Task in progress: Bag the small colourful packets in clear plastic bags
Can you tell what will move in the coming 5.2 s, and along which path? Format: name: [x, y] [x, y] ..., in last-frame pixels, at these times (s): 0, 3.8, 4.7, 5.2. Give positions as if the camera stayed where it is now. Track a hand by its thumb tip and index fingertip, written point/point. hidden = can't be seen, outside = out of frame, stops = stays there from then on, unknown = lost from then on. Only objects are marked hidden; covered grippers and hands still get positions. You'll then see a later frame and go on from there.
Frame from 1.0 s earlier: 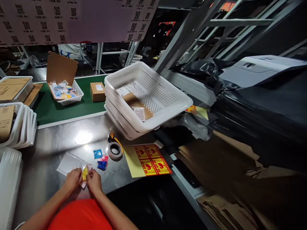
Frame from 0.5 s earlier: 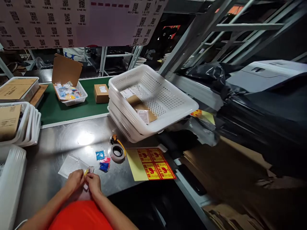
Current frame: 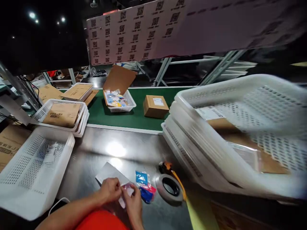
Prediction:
dark blue packet: [146, 195] hidden [110, 181] [109, 188]
small clear plastic bag: [125, 195] [106, 192] [101, 191] [108, 195]
left hand: [119, 186]/[120, 188] [104, 185]/[105, 188] [98, 181]/[98, 183] [104, 185]/[105, 188]

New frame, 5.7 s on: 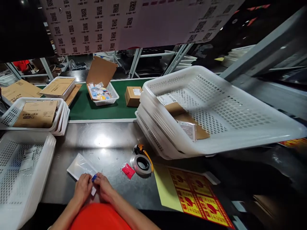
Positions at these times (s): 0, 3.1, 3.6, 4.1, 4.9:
small clear plastic bag: [94, 188] [93, 183] [94, 184] [88, 181] [85, 181]
white bubble mailer: [81, 169] [81, 169] [81, 169] [82, 175] [82, 171]
left hand: [89, 179]/[92, 181] [90, 180]/[93, 182] [89, 188]/[93, 187] [84, 187]/[79, 175] unknown
right hand: [92, 182]/[94, 178] [92, 177]/[92, 180] [99, 179]/[94, 167] [96, 182]/[95, 176] [83, 190]/[80, 174]

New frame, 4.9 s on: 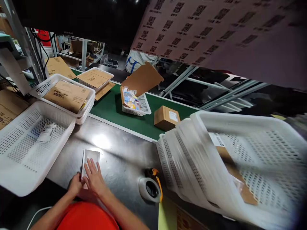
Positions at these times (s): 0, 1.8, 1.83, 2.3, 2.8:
white bubble mailer: [91, 165] [85, 167] stops

